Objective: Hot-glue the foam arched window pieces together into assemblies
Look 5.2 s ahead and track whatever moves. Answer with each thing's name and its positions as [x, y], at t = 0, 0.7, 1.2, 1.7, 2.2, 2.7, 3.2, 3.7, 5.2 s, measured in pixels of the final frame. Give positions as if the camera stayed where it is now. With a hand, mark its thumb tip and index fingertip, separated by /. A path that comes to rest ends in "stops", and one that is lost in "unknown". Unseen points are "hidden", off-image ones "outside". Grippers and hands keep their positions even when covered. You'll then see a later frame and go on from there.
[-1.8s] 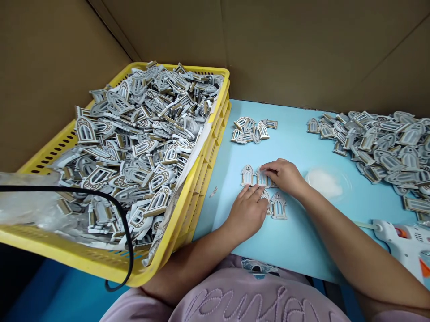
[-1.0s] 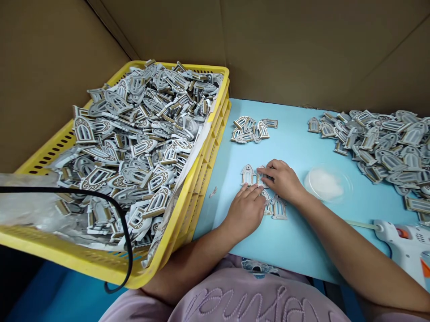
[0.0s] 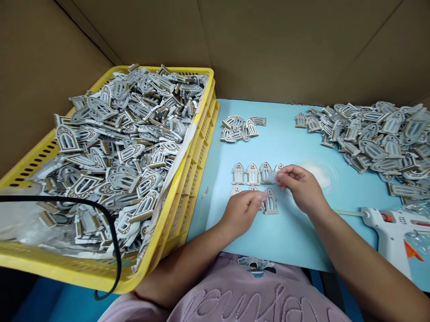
left hand: [263, 198]/[270, 199] [273, 199]/[272, 197] [272, 187]/[276, 188] [291, 210]/[292, 211] [284, 206]/[281, 204] [284, 206]/[282, 206] [284, 197]/[286, 209] [271, 234]/[281, 229] [267, 238]/[266, 237]
right hand: [275, 175]/[275, 176] [266, 171]/[267, 167] [274, 171]/[270, 166] [290, 170]/[288, 169] [278, 171]/[278, 171] [276, 175]/[278, 174] [283, 196]/[281, 191] [280, 193]/[278, 194] [263, 191]/[262, 190]

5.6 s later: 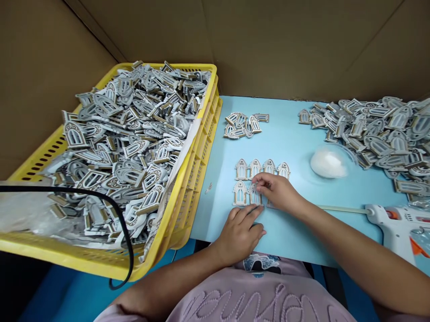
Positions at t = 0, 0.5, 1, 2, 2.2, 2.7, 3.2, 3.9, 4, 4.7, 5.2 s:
left hand: [263, 231]/[260, 230] [261, 229]/[258, 229] [261, 230]/[262, 230] [244, 230]/[242, 232] [247, 226]/[238, 206] [243, 206]/[235, 192] [244, 206]/[234, 191] [243, 220]/[242, 224] [243, 220]/[242, 224] [245, 218]/[241, 220] [245, 219]/[242, 219]
right hand: [253, 186]/[254, 185] [251, 189]/[255, 191] [254, 192]/[253, 189] [238, 187]/[239, 185] [236, 188]/[238, 187] [240, 192]/[239, 188] [244, 191]/[242, 183] [287, 215]/[282, 207] [285, 214]/[283, 204] [274, 221]/[281, 199] [371, 226]/[414, 226]

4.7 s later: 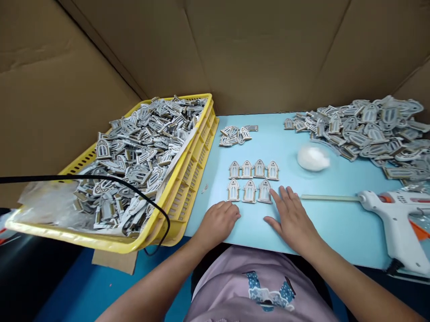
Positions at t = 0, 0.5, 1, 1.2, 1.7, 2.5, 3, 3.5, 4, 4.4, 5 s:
white and orange hot glue gun: [394, 210] [394, 207] [411, 215] outside [415, 221] hidden outside [365, 242] [324, 239] [310, 229] [307, 223]
clear plastic bag: [418, 191] [418, 191] outside outside outside [393, 209] [386, 198] stops
left hand: [238, 214]/[235, 217] [239, 213]/[236, 216] [237, 212]/[236, 214] [236, 212]/[235, 214] [293, 214]/[293, 202] [383, 193]/[370, 189] [294, 215]/[301, 203] [267, 208]/[274, 177] [265, 221]/[263, 198] [271, 232]/[268, 208] [270, 231]/[269, 207]
right hand: [266, 215]/[271, 192] [370, 215]/[417, 212] [396, 226]/[419, 231] [407, 228]/outside [384, 249]/[415, 238] outside outside [357, 269]/[348, 260] [313, 260]/[308, 250] [297, 243]/[295, 239] [297, 236]/[295, 231]

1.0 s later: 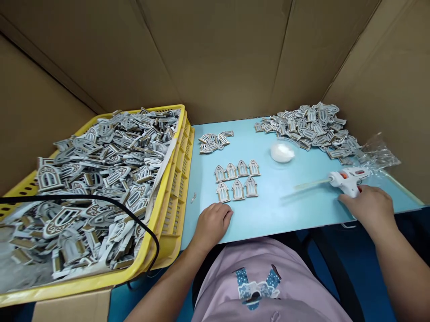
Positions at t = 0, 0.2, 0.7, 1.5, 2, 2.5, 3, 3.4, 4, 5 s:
white and orange hot glue gun: [348, 181] [357, 176] [349, 182] outside [417, 217] [326, 203] [302, 212] [291, 207] [288, 203] [288, 202]
clear plastic bag: [374, 157] [383, 153] [394, 127] [338, 178] [332, 172] stops
left hand: [230, 212]/[229, 215] [229, 212]/[228, 215] [278, 197]/[275, 189] [330, 169]/[322, 168] [278, 199]/[281, 188] [256, 201]/[256, 173] [256, 212]/[251, 192] [263, 220]/[257, 200] stops
right hand: [342, 191]/[354, 190] [347, 190]/[360, 188] [338, 206]/[351, 192] outside [428, 246]/[387, 225] [325, 222]/[319, 219] [298, 229]/[293, 224] [285, 220]/[282, 219] [284, 215]/[281, 213] [279, 212]/[282, 210]

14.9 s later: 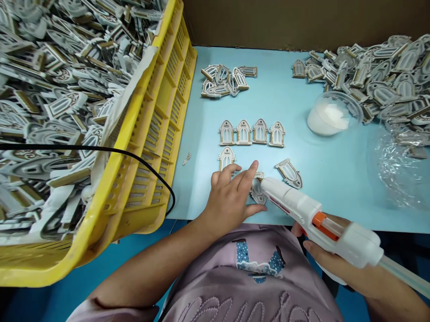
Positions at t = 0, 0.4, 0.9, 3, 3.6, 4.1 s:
foam arched window piece: [257, 190] [257, 189] [256, 189] [299, 176] stops
foam arched window piece: [226, 159] [226, 159] [226, 159] [228, 162] [257, 192] [257, 191]
left hand: [264, 208]/[257, 163] [266, 210]/[256, 163] [266, 210]/[256, 162] [237, 183]/[228, 150] [260, 209]/[260, 167] [262, 210]/[259, 168]

